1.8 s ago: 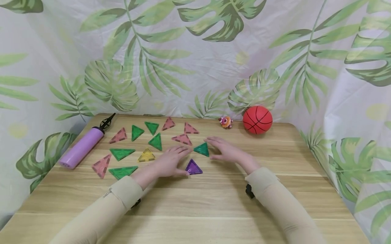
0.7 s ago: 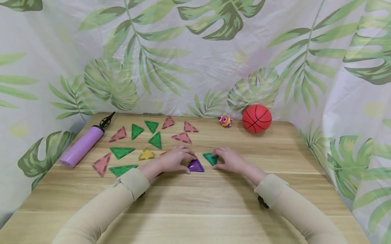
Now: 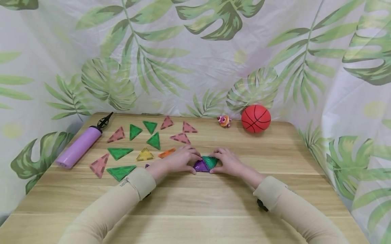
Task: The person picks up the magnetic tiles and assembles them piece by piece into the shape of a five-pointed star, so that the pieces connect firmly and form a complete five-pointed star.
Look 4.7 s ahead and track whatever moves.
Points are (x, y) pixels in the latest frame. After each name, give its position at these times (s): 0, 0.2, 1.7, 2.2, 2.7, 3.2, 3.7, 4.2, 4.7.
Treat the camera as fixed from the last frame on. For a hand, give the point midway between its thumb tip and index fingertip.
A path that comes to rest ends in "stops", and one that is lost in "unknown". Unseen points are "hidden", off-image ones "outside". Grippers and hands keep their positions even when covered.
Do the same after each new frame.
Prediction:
orange triangular magnetic tile: (168, 155) (168, 155) (183, 161) (193, 163) (192, 163) (194, 166) stops
left hand: (192, 165) (190, 163) (179, 160) (187, 163) (183, 160) (160, 161) (146, 167) (144, 169) (150, 168)
right hand: (202, 163) (202, 163) (201, 165) (201, 165) (201, 164) (205, 165) (212, 162) stops

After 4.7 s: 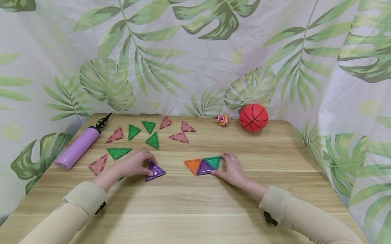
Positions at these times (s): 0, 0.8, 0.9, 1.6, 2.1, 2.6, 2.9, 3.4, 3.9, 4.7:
purple triangular magnetic tile: (155, 172) (167, 156) (171, 153) (197, 142) (209, 148) (212, 152) stops
left hand: (149, 168) (162, 148) (166, 145) (190, 135) (202, 141) (205, 144) (204, 146) (187, 143) (151, 145) (143, 153)

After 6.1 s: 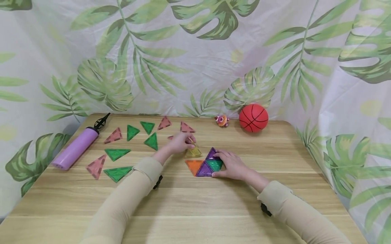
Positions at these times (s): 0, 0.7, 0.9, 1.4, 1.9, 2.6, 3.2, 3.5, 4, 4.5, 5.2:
pink triangular magnetic tile: (171, 138) (171, 138) (174, 138) (180, 138) (179, 140) (173, 143) stops
pink triangular magnetic tile: (186, 128) (186, 128) (186, 128) (186, 128) (186, 128) (186, 128) (186, 128) (186, 128) (186, 128) (192, 133) (192, 134)
left hand: (187, 144) (190, 149) (185, 145) (174, 137) (170, 141) (166, 142) stops

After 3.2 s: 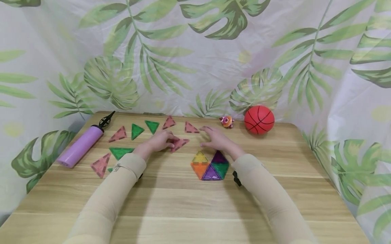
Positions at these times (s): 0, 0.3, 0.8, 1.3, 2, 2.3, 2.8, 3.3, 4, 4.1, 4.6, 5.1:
pink triangular magnetic tile: (178, 144) (178, 144) (179, 144) (178, 144) (179, 143) (179, 144) (180, 143) (181, 140) (191, 137) (193, 138) (194, 139) (197, 137)
pink triangular magnetic tile: (191, 128) (190, 128) (190, 128) (197, 134) (197, 134) (198, 136) (201, 139) (204, 140) (201, 141) (201, 142) (200, 142) (203, 141)
left hand: (170, 142) (170, 142) (170, 142) (170, 142) (170, 142) (170, 142) (171, 141) (172, 139) (182, 136) (184, 137) (182, 134) (166, 130)

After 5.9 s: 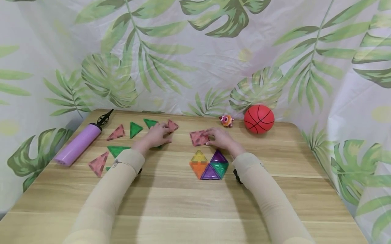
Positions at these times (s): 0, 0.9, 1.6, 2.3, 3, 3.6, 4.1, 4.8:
pink triangular magnetic tile: (172, 126) (180, 139) stops
green triangular magnetic tile: (154, 139) (154, 139) (156, 140) (169, 140) stops
green triangular magnetic tile: (150, 123) (150, 123) (150, 123) (150, 123) (154, 128) (152, 126) (153, 131) (155, 139)
left hand: (166, 135) (173, 148) (151, 138) (164, 139) (154, 129) (146, 131) (145, 136) (147, 139)
right hand: (198, 139) (198, 139) (179, 139) (178, 143) stops

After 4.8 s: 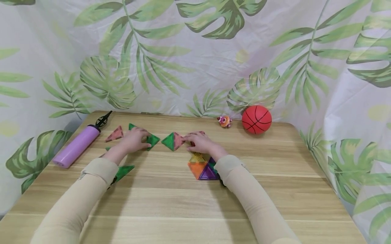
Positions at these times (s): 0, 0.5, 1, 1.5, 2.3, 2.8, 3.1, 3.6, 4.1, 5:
green triangular magnetic tile: (153, 140) (153, 145) (158, 153) (165, 159) (168, 163) (174, 166) stops
green triangular magnetic tile: (123, 171) (123, 171) (123, 171) (123, 171) (121, 171) (128, 170) (128, 170) (137, 166) (142, 165) (163, 168)
left hand: (145, 140) (145, 144) (150, 152) (153, 157) (119, 171) (124, 169) (121, 169) (131, 163) (133, 161) (156, 162)

